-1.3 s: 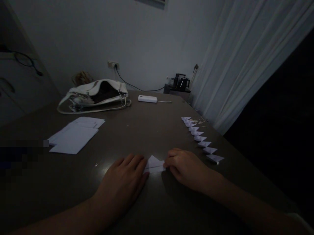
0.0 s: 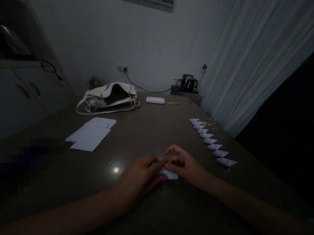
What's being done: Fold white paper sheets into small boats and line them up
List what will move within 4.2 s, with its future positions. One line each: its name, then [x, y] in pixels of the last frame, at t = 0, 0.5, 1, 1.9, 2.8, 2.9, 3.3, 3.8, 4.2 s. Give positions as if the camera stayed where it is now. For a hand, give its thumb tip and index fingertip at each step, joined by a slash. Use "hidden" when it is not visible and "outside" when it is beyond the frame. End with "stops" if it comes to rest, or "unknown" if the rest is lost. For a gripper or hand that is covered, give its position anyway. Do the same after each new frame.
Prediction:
folded white paper: [168, 173] [167, 166] [166, 168] [166, 184] [168, 167] [168, 167] [167, 180] [168, 176] [165, 179]
left hand: [163, 178]/[169, 163] [160, 173]/[164, 165] [162, 173]/[163, 178] [165, 181]/[162, 192] [164, 170]/[167, 185] [165, 172]/[167, 188] [167, 178]/[158, 192] [167, 175]/[161, 189] [168, 175]/[171, 183]
right hand: [165, 166]/[165, 156] [165, 171]/[162, 161] [165, 168]/[163, 169] [166, 173]/[169, 182] [170, 153]/[175, 162] [170, 154]/[176, 162] [166, 166]/[173, 175] [168, 156]/[174, 167] [169, 159]/[167, 166]

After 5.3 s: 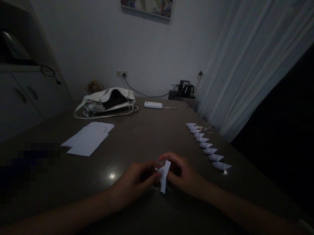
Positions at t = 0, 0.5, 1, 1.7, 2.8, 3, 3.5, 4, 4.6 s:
folded white paper: [164, 175] [164, 173] [166, 180] [159, 165] [159, 167] [160, 170] [159, 181] [161, 177] [158, 177]
left hand: [162, 175]/[164, 172] [161, 179]/[163, 167] [161, 186]/[163, 180] [159, 167]/[156, 173] [161, 172]/[155, 180] [159, 171]/[153, 170] [155, 175]/[154, 177] [156, 178]/[156, 181] [159, 169]/[154, 174]
right hand: [162, 173]/[159, 162] [162, 168]/[161, 157] [160, 180]/[157, 162] [164, 166]/[163, 164] [162, 165]/[161, 167] [162, 167]/[163, 171] [158, 173]/[163, 180] [160, 175]/[162, 178] [162, 168]/[161, 174]

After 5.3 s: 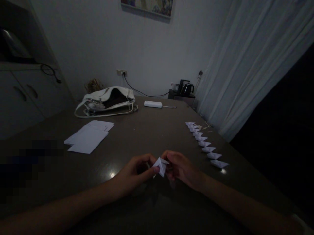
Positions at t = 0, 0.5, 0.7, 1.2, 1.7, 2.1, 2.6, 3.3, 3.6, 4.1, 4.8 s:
folded white paper: [160, 166] [157, 168] [158, 174] [157, 178] [156, 177] [154, 168] [155, 171] [158, 168] [158, 170] [157, 169] [159, 172]
left hand: [161, 169]/[160, 171] [157, 164]/[155, 167] [159, 168]/[154, 170] [161, 169]/[155, 175] [160, 168]/[155, 172] [157, 158]/[155, 166] [159, 162]/[155, 167] [161, 165]/[160, 167] [161, 166]/[159, 169] [159, 162]/[159, 166] [162, 172]/[159, 177]
right hand: [166, 155]/[163, 164] [162, 168]/[161, 167] [163, 167]/[161, 165] [161, 172]/[162, 173] [160, 168]/[158, 168] [157, 167]/[156, 165] [158, 166]/[159, 169] [160, 168]/[159, 161] [159, 167]/[160, 160] [159, 171]/[159, 165] [160, 170]/[161, 169]

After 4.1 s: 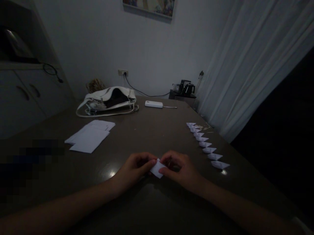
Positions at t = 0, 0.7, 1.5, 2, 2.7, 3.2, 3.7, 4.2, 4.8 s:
folded white paper: [158, 168] [160, 171] [160, 178] [164, 167] [164, 170] [161, 165] [158, 171] [156, 170] [156, 178]
left hand: [160, 161]/[159, 165] [163, 172]/[160, 176] [161, 172]/[161, 174] [160, 165]/[161, 171] [161, 168]/[159, 173] [159, 162]/[155, 169] [162, 167]/[158, 174] [159, 163]/[154, 170] [160, 166]/[156, 178]
right hand: [160, 171]/[160, 164] [161, 169]/[161, 169] [160, 175]/[161, 173] [160, 165]/[164, 164] [159, 167]/[168, 170] [161, 160]/[161, 162] [159, 166]/[164, 172] [158, 168]/[161, 176] [158, 176]/[162, 182]

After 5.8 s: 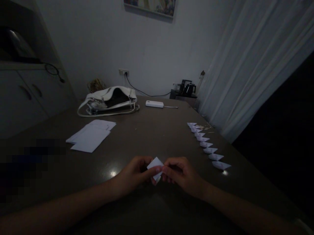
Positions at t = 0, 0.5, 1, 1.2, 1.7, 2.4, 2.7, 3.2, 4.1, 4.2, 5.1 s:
folded white paper: [156, 168] [158, 157] [158, 155] [158, 154] [158, 154] [160, 160] [158, 160] [154, 150] [157, 156] [158, 154] [153, 143]
left hand: [163, 169]/[160, 176] [159, 162]/[156, 167] [157, 162]/[156, 162] [157, 160]/[156, 161] [158, 157]/[157, 158] [161, 154]/[157, 161] [162, 156]/[157, 163] [158, 149]/[158, 156] [158, 156]/[153, 164] [159, 155]/[155, 161] [154, 146]/[152, 149]
right hand: [160, 168]/[163, 178] [163, 158]/[163, 168] [158, 159]/[160, 164] [158, 158]/[160, 163] [158, 157]/[160, 163] [156, 163]/[163, 167] [157, 158]/[160, 164] [154, 142]/[155, 151] [153, 146]/[156, 156] [155, 144]/[157, 154] [153, 144]/[154, 149]

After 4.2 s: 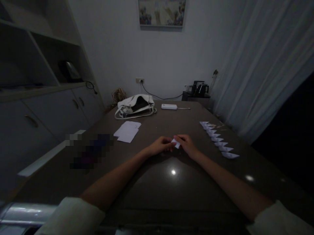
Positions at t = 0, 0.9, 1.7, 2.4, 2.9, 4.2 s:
folded white paper: [176, 143] [171, 135] [173, 135] [173, 136] [172, 136] [173, 134]
left hand: [177, 143]/[174, 149] [173, 137]/[171, 141] [172, 138]/[172, 133] [172, 136]/[172, 135] [170, 134]/[169, 136] [171, 136]/[169, 137]
right hand: [173, 136]/[175, 144] [172, 136]/[173, 140] [173, 135]/[173, 136] [175, 136]/[174, 134] [174, 136]/[175, 136] [175, 133]/[172, 130]

